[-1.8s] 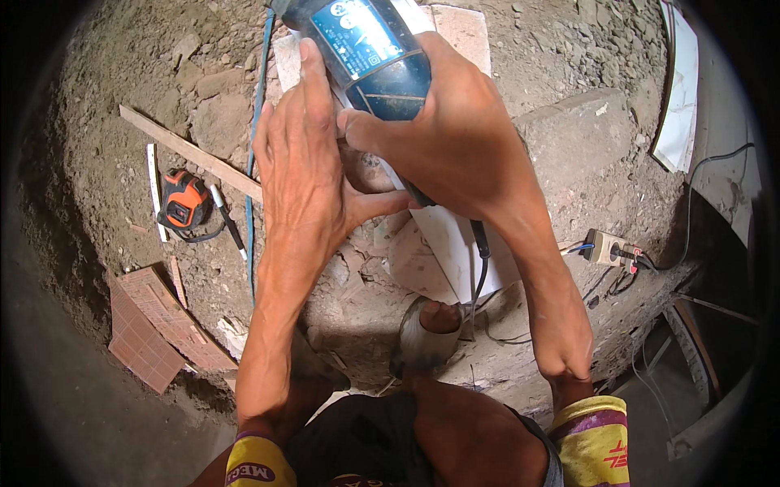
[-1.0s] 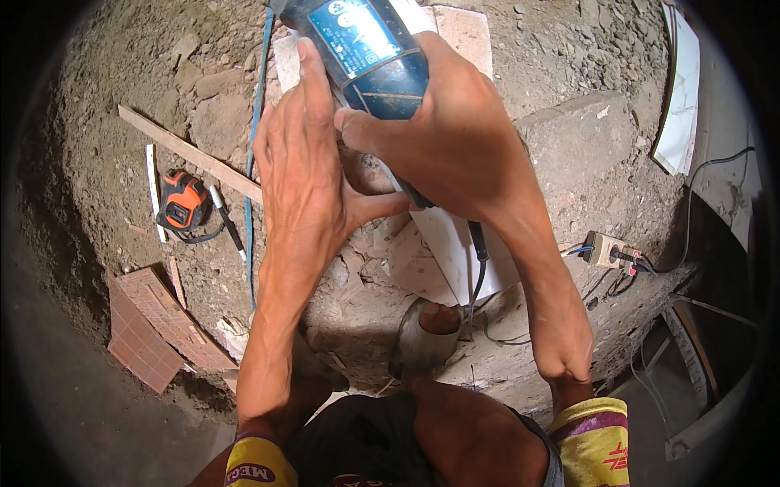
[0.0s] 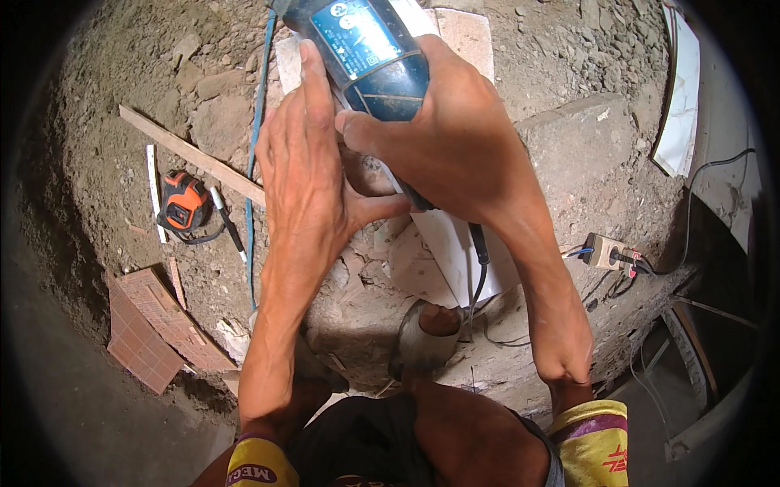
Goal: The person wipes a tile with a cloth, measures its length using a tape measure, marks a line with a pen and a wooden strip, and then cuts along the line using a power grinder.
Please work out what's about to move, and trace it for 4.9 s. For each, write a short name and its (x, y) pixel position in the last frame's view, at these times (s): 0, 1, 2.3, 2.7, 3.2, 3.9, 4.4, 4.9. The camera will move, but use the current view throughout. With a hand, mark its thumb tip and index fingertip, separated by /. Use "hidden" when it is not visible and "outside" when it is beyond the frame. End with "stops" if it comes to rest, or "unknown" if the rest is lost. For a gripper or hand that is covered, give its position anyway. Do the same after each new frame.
blue angle grinder: (372, 58) (376, 66) (391, 95) (398, 100) (405, 114) (417, 135) (426, 145) (433, 157)
long white tile: (441, 231) (443, 240) (459, 270) (463, 276) (468, 290) (452, 87) (459, 98) (463, 108)
left hand: (399, 197)/(303, 47) (391, 196)/(288, 59) (386, 189)/(279, 61) (393, 184)/(280, 58) (380, 164)/(281, 56) (389, 177)/(283, 54) (402, 173)/(291, 53) (412, 194)/(279, 51)
right hand: (350, 122)/(381, 76) (355, 131)/(388, 83) (387, 162)/(424, 116) (392, 173)/(428, 125) (400, 189)/(425, 141) (414, 210)/(430, 165) (417, 221)/(441, 179) (425, 232)/(442, 196)

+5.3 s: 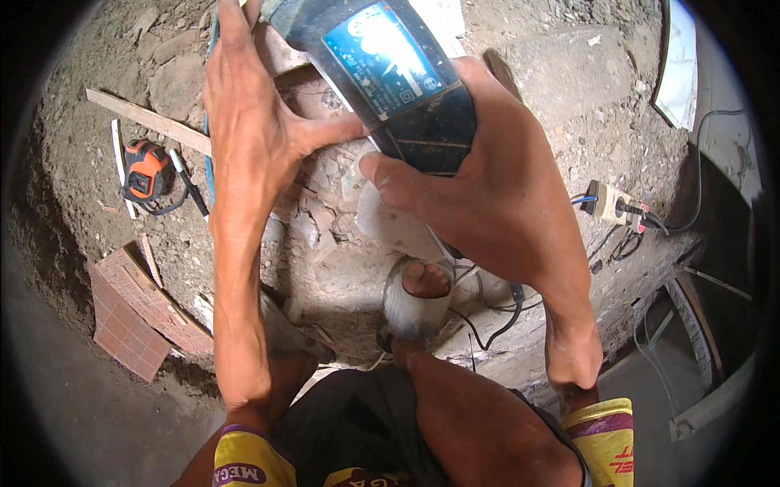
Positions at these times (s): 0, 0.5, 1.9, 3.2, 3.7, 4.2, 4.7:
blue angle grinder: (395, 79) (402, 93) (418, 123) (534, 43) (345, 51) (341, 46) (352, 37)
long white tile: (436, 30) (448, 48) (473, 89) (356, 44) (406, 12) (403, 8) (399, 3)
left hand: (378, 127)/outside (374, 137)/outside (374, 140)/outside (380, 106)/(381, 117) (348, 130)/(254, 47) (364, 132)/(239, 47) (366, 134)/(247, 32)
right hand: (394, 168)/(408, 121) (405, 183)/(417, 133) (422, 216)/(445, 160) (478, 166)/(512, 84) (380, 155)/(417, 81) (368, 135)/(396, 71) (375, 115)/(401, 59)

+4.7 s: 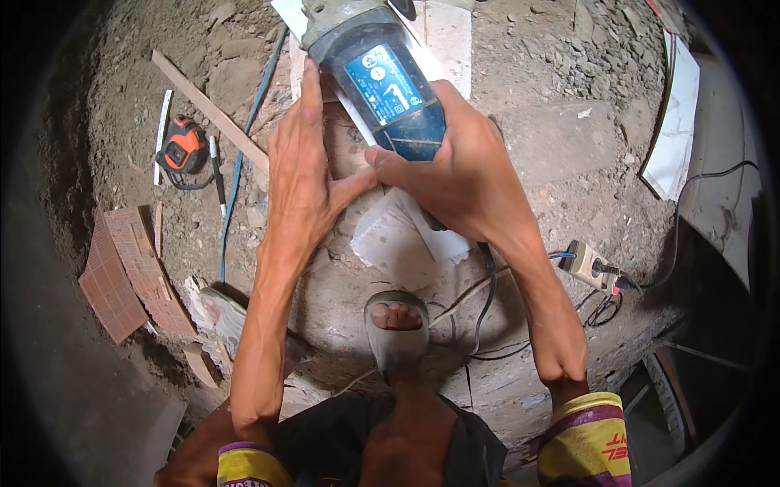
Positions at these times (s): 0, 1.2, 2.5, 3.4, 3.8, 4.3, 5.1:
blue angle grinder: (383, 88) (383, 83) (409, 131) (418, 142) (419, 147) (423, 155) (426, 165)
long white tile: (424, 67) (361, 126) (446, 97) (455, 111) (455, 114) (458, 119) (463, 129)
right hand: (386, 150)/(416, 113) (383, 161)/(410, 116) (409, 201)/(427, 163) (420, 212)/(434, 174) (420, 216)/(433, 175) (424, 226)/(438, 185) (429, 239)/(444, 201)

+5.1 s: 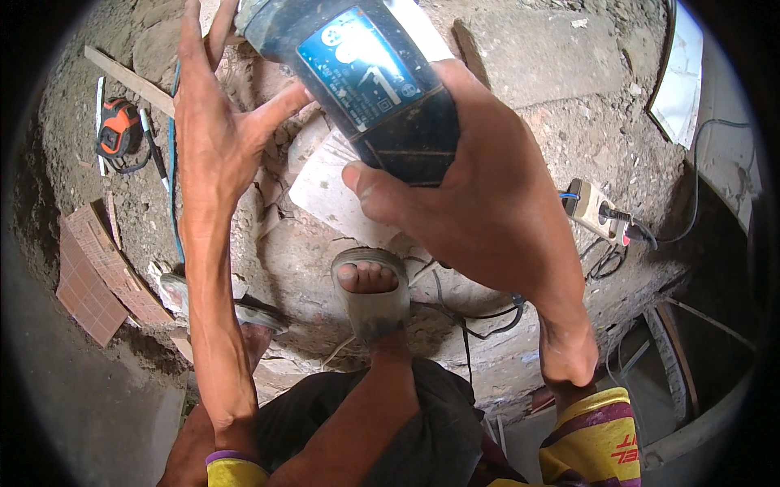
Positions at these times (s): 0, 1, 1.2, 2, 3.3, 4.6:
blue angle grinder: (368, 79) (386, 101) (391, 107) (403, 132) (426, 162) (440, 182)
long white tile: (422, 37) (441, 59) (445, 62) (457, 80) (463, 99) (304, 39)
left hand: (316, 90)/(213, 0) (316, 92)/(214, 4) (338, 93)/outside (333, 89)/(186, 4) (320, 96)/(217, 0) (303, 76)/outside
right hand: (381, 177)/(400, 126) (394, 203)/(423, 139) (397, 210)/(426, 143) (410, 231)/(438, 158) (428, 260)/(456, 187) (442, 279)/(471, 212)

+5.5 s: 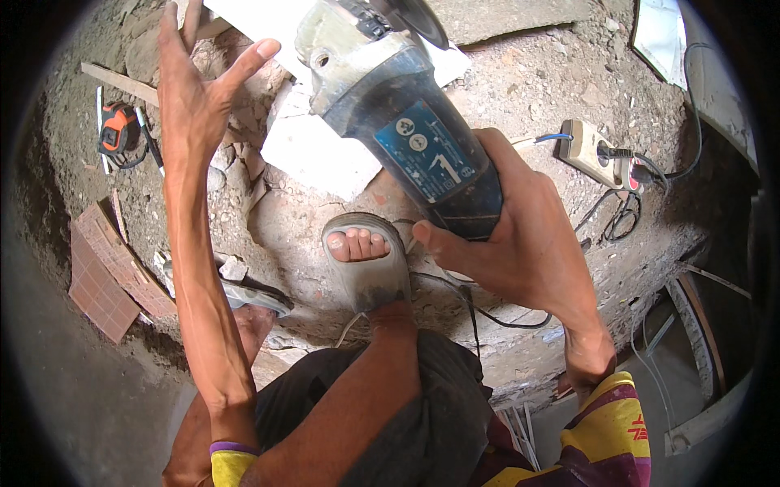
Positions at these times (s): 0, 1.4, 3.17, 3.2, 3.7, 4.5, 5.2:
blue angle grinder: (409, 128) (432, 147) outside outside outside outside outside
long white tile: (283, 24) hidden outside outside (300, 52) (257, 29) (266, 34)
right hand: (431, 235)/(453, 168) (446, 252)/(466, 191) (204, 22)/outside (197, 23)/outside (195, 6)/outside outside outside

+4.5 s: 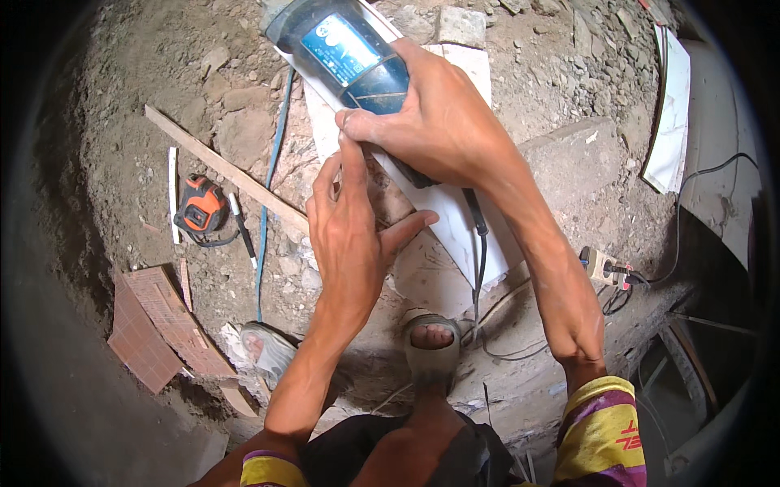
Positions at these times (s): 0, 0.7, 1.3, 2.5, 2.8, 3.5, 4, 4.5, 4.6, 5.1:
blue angle grinder: (350, 63) (350, 66) (350, 64) (357, 70) (363, 73) (378, 88) (386, 99) (391, 107) (392, 110) (402, 127)
long white tile: (408, 185) (418, 195) (422, 196) (438, 204) (441, 208) (458, 232) (465, 244) (471, 252) (472, 254) (480, 268)
left hand: (427, 217)/(348, 134) (426, 217)/(345, 133) (424, 218)/(344, 133) (419, 217)/(326, 128) (420, 216)/(326, 125) (412, 213)/(327, 120) (407, 213)/(330, 121) stops
right hand: (357, 122)/(385, 79) (349, 122)/(371, 77) (351, 122)/(375, 88) (358, 133)/(389, 109) (368, 136)/(394, 110) (390, 140)/(425, 148) (387, 162)/(419, 159) (408, 165)/(437, 157) (409, 168)/(439, 160) (410, 192)/(435, 192)

